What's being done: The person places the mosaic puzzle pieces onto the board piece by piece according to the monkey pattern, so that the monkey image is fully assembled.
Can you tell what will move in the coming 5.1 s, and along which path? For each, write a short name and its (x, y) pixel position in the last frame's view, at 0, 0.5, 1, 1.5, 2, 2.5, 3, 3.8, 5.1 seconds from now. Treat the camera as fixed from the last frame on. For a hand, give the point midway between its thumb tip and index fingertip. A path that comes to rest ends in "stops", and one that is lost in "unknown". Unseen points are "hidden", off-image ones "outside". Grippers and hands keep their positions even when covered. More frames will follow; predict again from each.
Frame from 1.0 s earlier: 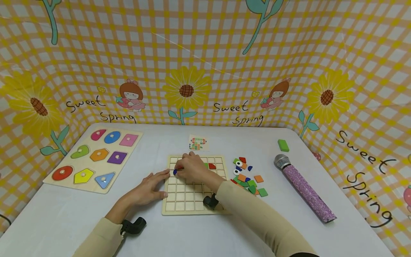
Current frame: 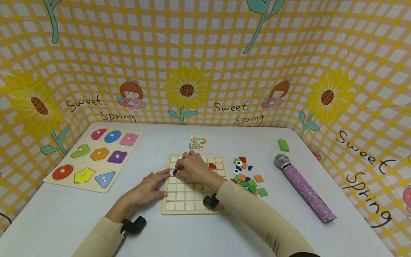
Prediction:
orange square tile: (241, 177) (241, 177) (241, 177) (241, 177) (241, 177) (241, 177) (243, 178) (218, 172) (181, 172)
right hand: (188, 171) (186, 172) (187, 172) (200, 165) (241, 169) (255, 178) (255, 179) (231, 172) (194, 171)

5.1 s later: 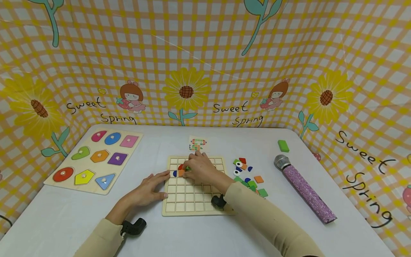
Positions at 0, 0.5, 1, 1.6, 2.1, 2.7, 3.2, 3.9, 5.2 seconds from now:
white eye tile: (238, 164) (238, 164) (238, 164) (238, 164) (239, 164) (236, 163) (220, 163) (190, 172) (189, 173)
right hand: (194, 172) (194, 173) (208, 166) (245, 163) (249, 163) (247, 163) (231, 164) (201, 172) (202, 170)

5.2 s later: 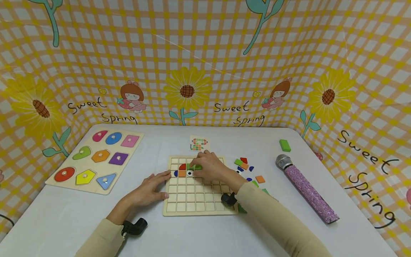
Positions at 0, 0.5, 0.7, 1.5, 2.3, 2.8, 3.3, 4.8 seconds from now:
white eye tile: hidden hidden hidden (237, 172) (230, 173) (211, 172) (207, 171) (207, 173)
right hand: (203, 170) (232, 166) (241, 168) (249, 172) (239, 172) (222, 172) (217, 171) (241, 171)

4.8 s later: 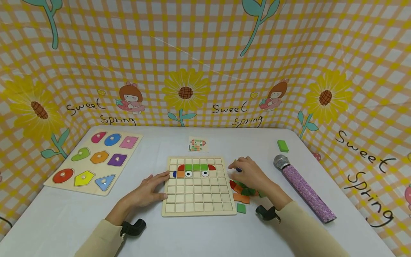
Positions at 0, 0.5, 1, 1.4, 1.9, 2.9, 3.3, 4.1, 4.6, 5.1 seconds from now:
orange square tile: (258, 179) (258, 179) (258, 179) (258, 179) (246, 177) (213, 173) stops
right hand: (239, 172) (265, 176) (270, 178) (270, 178) (258, 175) (226, 171) (226, 172) (226, 173) (238, 166) (260, 161)

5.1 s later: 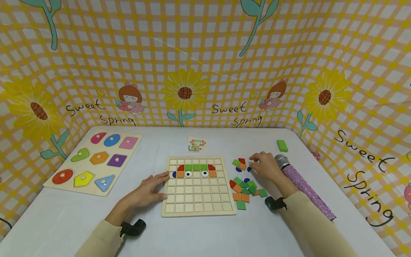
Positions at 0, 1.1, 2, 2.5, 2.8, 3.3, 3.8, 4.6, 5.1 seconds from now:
blue semicircle tile: (249, 169) (246, 173) (244, 171) (231, 174) (223, 173) (220, 172) stops
right hand: (259, 161) (259, 170) (254, 171) (240, 174) (233, 174) (229, 173) (229, 173) (231, 171) (249, 161)

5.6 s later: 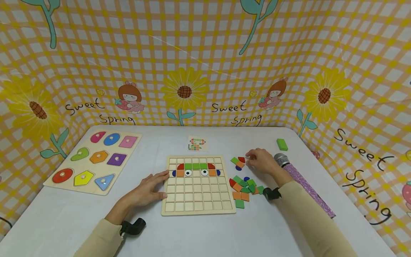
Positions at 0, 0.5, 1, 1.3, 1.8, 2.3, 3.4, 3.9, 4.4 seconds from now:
red quarter-circle tile: (241, 159) (242, 159) (243, 158) (238, 162) (214, 174) (188, 180) (180, 180) stops
right hand: (257, 159) (255, 159) (256, 159) (250, 162) (227, 175) (201, 180) (195, 179) (199, 177) (225, 176)

